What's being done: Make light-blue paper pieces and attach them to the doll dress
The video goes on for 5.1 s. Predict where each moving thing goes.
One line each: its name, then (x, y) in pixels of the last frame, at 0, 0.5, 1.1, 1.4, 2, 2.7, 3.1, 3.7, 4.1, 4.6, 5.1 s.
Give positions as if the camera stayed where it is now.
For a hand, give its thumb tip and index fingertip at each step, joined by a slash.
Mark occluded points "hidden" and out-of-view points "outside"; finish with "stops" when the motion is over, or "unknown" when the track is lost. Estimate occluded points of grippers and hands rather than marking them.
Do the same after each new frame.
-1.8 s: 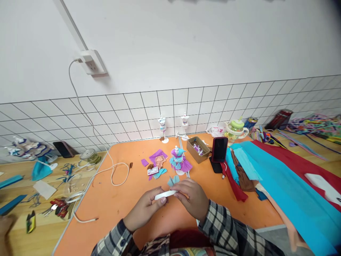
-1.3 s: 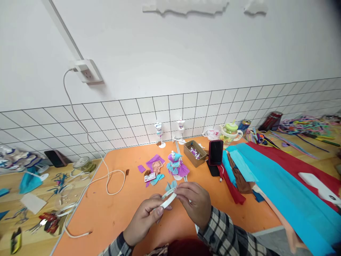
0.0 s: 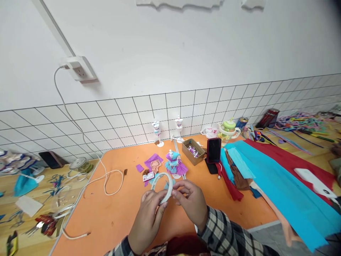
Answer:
white tape roll: (162, 188) (160, 189) (161, 191) (161, 193) (152, 198) (137, 194) (136, 197) stops
short white tape strip: hidden (170, 192) (168, 192) hidden hidden (183, 186) (174, 192) (173, 189) (168, 192) (166, 200) (162, 197)
left hand: (166, 204)/(170, 192) (165, 201)/(166, 187) (165, 200)/(169, 187) (165, 203)/(169, 189) (155, 202)/(160, 202) (150, 195)/(151, 197) (173, 195)/(175, 205) (171, 193)/(175, 202) (170, 192)/(174, 196) (165, 194)/(168, 202) (159, 194)/(159, 205)
right hand: (173, 192)/(173, 190) (174, 189)/(174, 193) (170, 198)/(168, 196) (170, 199)/(170, 200) (185, 186)/(181, 189) (188, 188)/(181, 186) (180, 198)/(171, 196) (180, 197)/(170, 192) (175, 196)/(169, 191) stops

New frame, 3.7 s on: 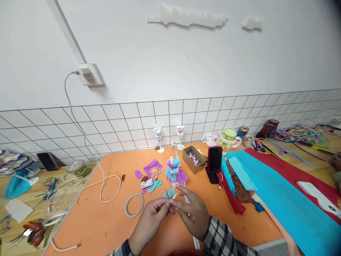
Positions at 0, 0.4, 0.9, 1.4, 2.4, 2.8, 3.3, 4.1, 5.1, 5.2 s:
short white tape strip: (174, 198) (169, 201) (167, 210) (163, 207) hidden hidden hidden hidden hidden hidden
left hand: (172, 203)/(175, 212) (171, 202)/(175, 206) (166, 203)/(168, 212) (160, 203)/(159, 216) (171, 210)/(172, 212) (172, 211)/(175, 213) (168, 211)/(172, 213) (169, 213)/(172, 218) (157, 211)/(165, 203) (164, 212)/(171, 203)
right hand: (181, 207)/(171, 201) (176, 206)/(169, 200) (177, 207)/(170, 204) (177, 205)/(170, 203) (178, 204)/(172, 203) (177, 212)/(172, 203) (177, 207)/(175, 209) (174, 214)/(171, 213) (179, 202)/(177, 203) (178, 202)/(177, 204)

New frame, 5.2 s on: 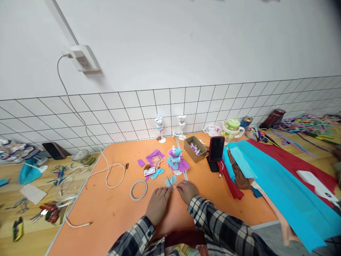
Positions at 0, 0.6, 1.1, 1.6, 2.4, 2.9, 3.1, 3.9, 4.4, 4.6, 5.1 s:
light-blue paper piece: (170, 181) (170, 181) (170, 181) (170, 181) (167, 179) (177, 201) stops
left hand: (166, 197)/(172, 189) (173, 198)/(176, 188) (173, 196)/(177, 188) (173, 198)/(176, 189) (174, 194)/(175, 184) (172, 211)/(177, 201) (172, 215)/(177, 203) (175, 217)/(179, 208) (175, 214)/(178, 210) (175, 212)/(177, 210) (174, 206)/(175, 210)
right hand: (179, 188)/(177, 189) (178, 188)/(177, 189) (181, 190)/(178, 188) (180, 193)/(176, 188) (192, 183)/(190, 184) (178, 206)/(177, 203) (182, 209)/(177, 204) (182, 202)/(178, 198) (179, 208)/(179, 208) stops

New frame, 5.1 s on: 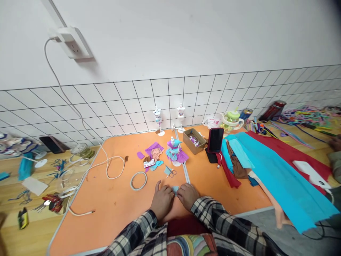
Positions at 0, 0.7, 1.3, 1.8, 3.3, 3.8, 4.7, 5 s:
light-blue paper piece: (175, 189) (176, 190) (177, 191) (177, 191) (175, 190) (172, 193) (169, 179) (168, 174)
left hand: (173, 195)/(173, 199) (173, 195)/(173, 198) (174, 195)/(175, 197) (172, 196)/(175, 196) (171, 190)/(174, 191) (173, 194)/(175, 196) (173, 187)/(176, 188) (169, 174)/(171, 175)
right hand: (178, 195)/(178, 195) (178, 195)/(178, 194) (178, 194)/(178, 193) (179, 193)/(179, 193) (178, 191)/(176, 188) (176, 193)/(175, 195) (177, 172)/(176, 173) (178, 175)/(174, 176)

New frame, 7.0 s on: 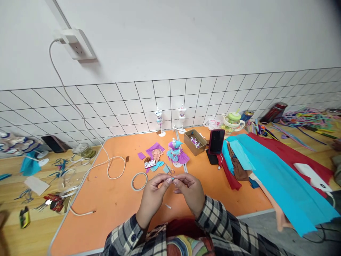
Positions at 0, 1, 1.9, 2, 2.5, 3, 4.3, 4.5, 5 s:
light-blue paper piece: (172, 178) (168, 174) (170, 174) (170, 174) (174, 186) (168, 170) (170, 173) (173, 181) (171, 183)
left hand: (171, 179)/(173, 181) (168, 174)/(169, 178) (169, 176)/(172, 176) (170, 175)/(172, 176) (176, 185)/(175, 190) (168, 168)/(169, 173) (168, 174)/(170, 177) (171, 182)/(172, 184) (170, 184)/(170, 187)
right hand: (174, 181)/(174, 181) (173, 176)/(171, 176) (171, 175)/(171, 177) (170, 175)/(172, 178) (174, 182)/(176, 185) (177, 174)/(174, 173) (171, 175)/(172, 177) (175, 181)/(176, 183) (183, 178)/(176, 170)

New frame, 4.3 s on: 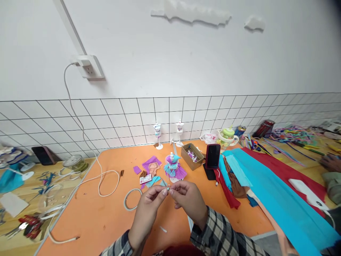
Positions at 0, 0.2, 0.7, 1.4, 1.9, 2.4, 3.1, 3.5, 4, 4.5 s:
light-blue paper piece: (168, 189) (171, 198) (169, 201) (172, 197) (167, 198) (167, 196) (169, 201) (167, 200) (166, 209) (164, 206)
left hand: (166, 190)/(168, 193) (169, 198)/(170, 201) (168, 201)/(169, 205) (170, 198)/(171, 200) (168, 201)/(172, 191) (167, 194)/(168, 196) (165, 199)/(171, 198) (166, 197)/(168, 198) (168, 198)/(172, 189) (164, 196)/(164, 187)
right hand: (170, 192)/(170, 194) (174, 198)/(174, 200) (182, 194)/(175, 186) (175, 197)/(174, 196) (176, 197)/(173, 198) (175, 200)/(170, 195) (176, 198)/(172, 198) (173, 197)/(168, 200) (170, 199)/(169, 201) (173, 201)/(170, 194)

